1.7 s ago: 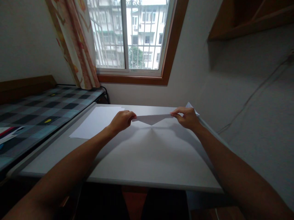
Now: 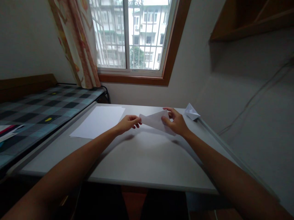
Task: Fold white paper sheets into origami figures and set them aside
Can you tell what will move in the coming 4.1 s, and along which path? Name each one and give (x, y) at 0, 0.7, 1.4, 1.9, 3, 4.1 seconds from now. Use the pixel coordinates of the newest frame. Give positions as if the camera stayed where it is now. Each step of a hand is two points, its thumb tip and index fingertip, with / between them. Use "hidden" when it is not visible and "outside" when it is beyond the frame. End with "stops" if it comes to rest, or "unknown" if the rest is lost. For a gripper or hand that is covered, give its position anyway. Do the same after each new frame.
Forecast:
partly folded white paper: (157, 122) (153, 129) (150, 127) (152, 123) (151, 133) (157, 132)
left hand: (142, 119)/(141, 123) (141, 130)/(142, 124) (142, 125)/(142, 127) (142, 121)/(141, 125) (145, 130)/(143, 130) (144, 129)/(142, 132)
right hand: (162, 117)/(163, 109) (157, 134)/(156, 131) (154, 134)/(152, 133) (153, 132)/(150, 132) (149, 126)/(145, 126) (148, 126)/(146, 128)

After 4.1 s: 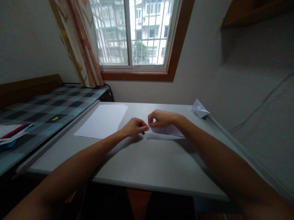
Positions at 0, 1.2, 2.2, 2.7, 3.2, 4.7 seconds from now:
partly folded white paper: (163, 131) (164, 131) (164, 132) (162, 127) (156, 128) (160, 119)
left hand: (149, 128)/(147, 131) (146, 128)/(146, 130) (146, 131)/(145, 133) (146, 126)/(146, 128) (142, 132)/(144, 133) (146, 125)/(146, 125)
right hand: (152, 125)/(150, 126) (155, 124)/(153, 126) (155, 126)/(153, 128) (156, 116)/(154, 115) (171, 130)/(167, 125) (167, 127)/(162, 113)

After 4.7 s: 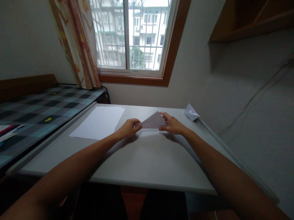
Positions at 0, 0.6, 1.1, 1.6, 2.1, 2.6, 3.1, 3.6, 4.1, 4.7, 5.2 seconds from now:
left hand: (141, 126)/(141, 127) (140, 120)/(140, 120) (144, 132)/(146, 132) (142, 135)/(142, 136) (140, 133)/(141, 134) (140, 134)/(138, 134) (142, 134)/(138, 134) (142, 134)/(143, 131) (138, 137)/(142, 139) (143, 134)/(143, 135) (140, 123)/(140, 125)
right hand: (160, 129)/(157, 116) (165, 123)/(165, 121) (145, 136)/(145, 132) (146, 136)/(147, 136) (144, 133)/(145, 133) (144, 133)/(144, 133) (144, 134)/(144, 131) (146, 134)/(147, 131) (146, 135)/(146, 132) (154, 133)/(151, 132) (156, 117)/(156, 113)

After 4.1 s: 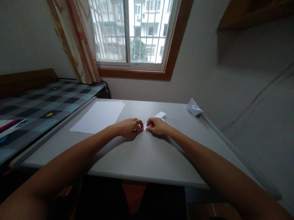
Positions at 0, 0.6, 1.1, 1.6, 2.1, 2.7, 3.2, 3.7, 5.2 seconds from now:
partly folded white paper: (158, 117) (153, 120) (153, 116) (149, 119) (147, 126) (143, 140) (142, 138) (140, 142) (140, 143)
left hand: (138, 132)/(143, 134) (144, 129)/(144, 130) (141, 118)/(141, 120) (137, 120)/(138, 116) (144, 132)/(141, 132) (150, 130)/(150, 121) (146, 122)/(144, 116) (144, 123)/(145, 122) (144, 127)/(148, 129)
right hand: (147, 130)/(147, 127) (156, 128)/(152, 127) (158, 112)/(157, 108) (164, 120)/(164, 116) (160, 121)/(158, 118) (152, 124)/(154, 123) (151, 122)/(152, 121) (148, 124)/(149, 123) (151, 124)/(148, 123)

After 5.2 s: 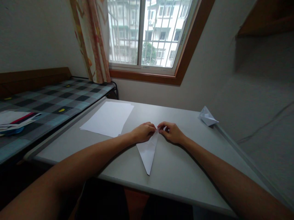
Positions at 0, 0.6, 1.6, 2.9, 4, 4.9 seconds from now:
partly folded white paper: (148, 150) (147, 150) (145, 147) stops
left hand: (154, 133)/(157, 136) (152, 133)/(156, 135) (157, 131)/(153, 132) (158, 127)/(152, 130) (158, 126)/(157, 121) (158, 123)/(158, 126)
right hand: (161, 131)/(158, 129) (160, 132)/(157, 126) (160, 132)/(156, 126) (159, 127)/(161, 130) (162, 124)/(164, 128) (162, 123)/(161, 123)

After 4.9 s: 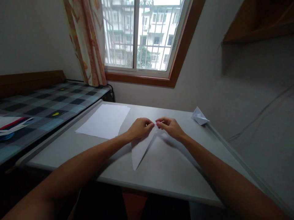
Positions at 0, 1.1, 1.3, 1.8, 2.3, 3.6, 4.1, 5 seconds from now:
partly folded white paper: (141, 146) (142, 148) (142, 149) (158, 131) (155, 132) (151, 128) (154, 126) (155, 125)
left hand: (154, 124)/(154, 127) (155, 128)/(146, 133) (155, 129)/(146, 133) (158, 141)/(159, 130) (156, 145)/(159, 134) (142, 135)/(144, 128) (150, 124)/(153, 121) (148, 125)/(153, 119)
right hand: (157, 123)/(156, 123) (156, 126)/(157, 130) (156, 126)/(157, 129) (169, 125)/(169, 129) (163, 138)/(159, 128) (163, 133)/(161, 129) (161, 128)/(158, 123) (164, 124)/(162, 120)

